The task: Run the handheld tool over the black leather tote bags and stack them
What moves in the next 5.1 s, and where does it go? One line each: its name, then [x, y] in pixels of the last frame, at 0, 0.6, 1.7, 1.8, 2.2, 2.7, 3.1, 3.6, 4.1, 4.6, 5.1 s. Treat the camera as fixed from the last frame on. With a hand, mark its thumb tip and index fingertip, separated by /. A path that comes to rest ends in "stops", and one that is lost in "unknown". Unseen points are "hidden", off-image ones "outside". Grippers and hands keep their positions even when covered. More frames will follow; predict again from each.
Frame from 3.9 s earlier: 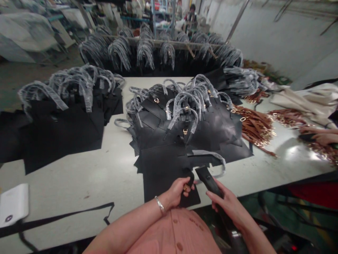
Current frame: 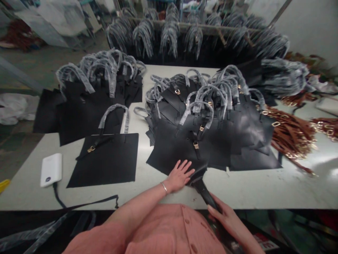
black handheld tool with hose: [204, 190] [222, 178] [225, 173] [226, 168] [226, 169] [212, 175] [207, 175] [211, 178] [208, 167] [206, 171] [189, 161]
black leather tote bag: [177, 151] [188, 180] [190, 178] [190, 177] [191, 176] [190, 181] [188, 186] [188, 187] [188, 186] [186, 180] [185, 176]
left hand: [191, 180]/[196, 171] [200, 160]/[195, 155] [198, 161]/[196, 156] [198, 161]/[196, 156] [197, 158]/[196, 157] [195, 160]/[195, 161] [194, 168]/[196, 164] [187, 158]/[190, 161] [190, 151]/[194, 157] [179, 157]/[181, 151] [180, 161]/[180, 162]
right hand: [208, 204]/[205, 192] [219, 177]/[219, 173] [220, 161]/[219, 162] [221, 157]/[220, 160] [222, 159]/[221, 159] [213, 181]/[212, 172] [207, 180]/[205, 170] [210, 182]/[210, 172] [208, 171]/[208, 163] [201, 169]/[202, 163] [188, 164]/[189, 157]

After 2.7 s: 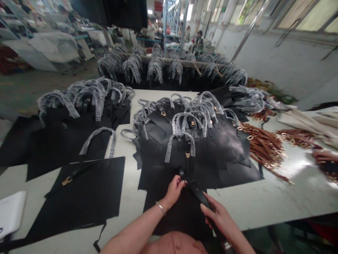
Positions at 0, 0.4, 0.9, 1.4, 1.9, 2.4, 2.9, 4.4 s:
black handheld tool with hose: [201, 197] [195, 199] [200, 201] [195, 189] [195, 194] [178, 184] [172, 182] [210, 201]
left hand: [183, 182]/[184, 182] [183, 191]/[185, 186] [176, 181]/[178, 184] [178, 173]/[182, 179] [168, 179]/[169, 173] [169, 184]/[169, 185] [170, 189]/[170, 190] [173, 188]/[175, 183]
right hand: [202, 204]/[201, 193] [195, 204]/[193, 192] [198, 206]/[198, 194] [196, 194]/[196, 184] [190, 192]/[191, 185] [177, 188]/[178, 179] [169, 185]/[170, 176] [204, 193]/[205, 193]

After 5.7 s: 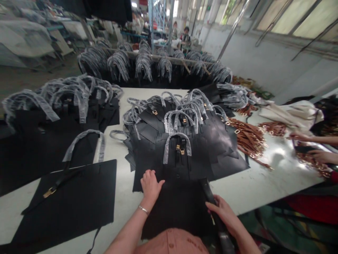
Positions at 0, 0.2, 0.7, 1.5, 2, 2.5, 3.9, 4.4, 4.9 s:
black handheld tool with hose: [210, 196] [210, 199] [214, 182] [230, 199] [201, 203] [191, 192] [199, 200] [188, 196] [174, 195]
black leather tote bag: [178, 207] [177, 207] [180, 201] [166, 211] [173, 210] stops
left hand: [161, 179]/[155, 173] [161, 178]/[153, 170] [161, 178]/[152, 170] [193, 165]/[193, 160] [174, 202]/[176, 193] [174, 202]/[176, 193] [175, 202]/[176, 193] [174, 205]/[175, 196] [174, 212]/[178, 205]
right hand: [206, 201]/[207, 198] [207, 201]/[208, 209] [210, 177]/[210, 181] [229, 205]/[227, 203] [201, 207]/[199, 196] [191, 196]/[191, 185] [199, 205]/[196, 194] [189, 203]/[188, 190] [174, 202]/[172, 188]

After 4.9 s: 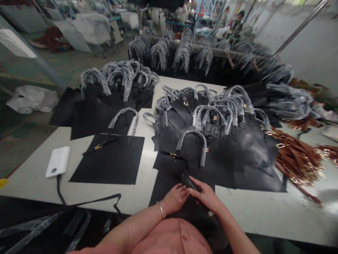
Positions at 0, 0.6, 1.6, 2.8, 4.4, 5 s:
black handheld tool with hose: [190, 183] [180, 185] [160, 167] [194, 179] hidden hidden
black leather tote bag: [184, 195] [183, 196] [186, 192] [176, 185] [176, 183] [151, 168]
left hand: [186, 198]/[190, 194] [185, 199]/[189, 196] [186, 198]/[189, 195] [171, 162]/[172, 164] [170, 158]/[166, 154] [132, 145]/[130, 143]
right hand: [190, 189]/[189, 177] [180, 191]/[179, 179] [158, 172]/[160, 161] [196, 187]/[197, 176] unknown

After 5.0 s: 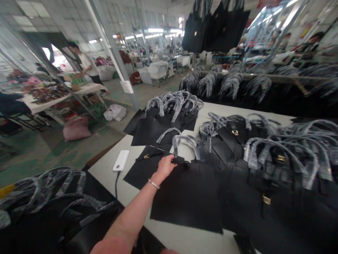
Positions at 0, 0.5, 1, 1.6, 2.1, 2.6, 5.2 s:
black leather tote bag: [189, 195] [157, 167] stops
black leather tote bag: [269, 212] [269, 212] [277, 215] outside outside outside hidden
left hand: [176, 165]/[175, 162] [180, 156]/[180, 149] [253, 206]/[259, 199] [255, 245]/[257, 234] [261, 249]/[268, 241] [260, 248]/[266, 240] unknown

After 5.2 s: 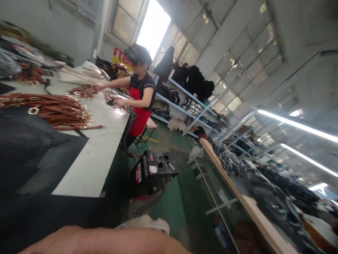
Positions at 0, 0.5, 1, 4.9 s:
black handheld tool with hose: hidden outside outside [27, 217]

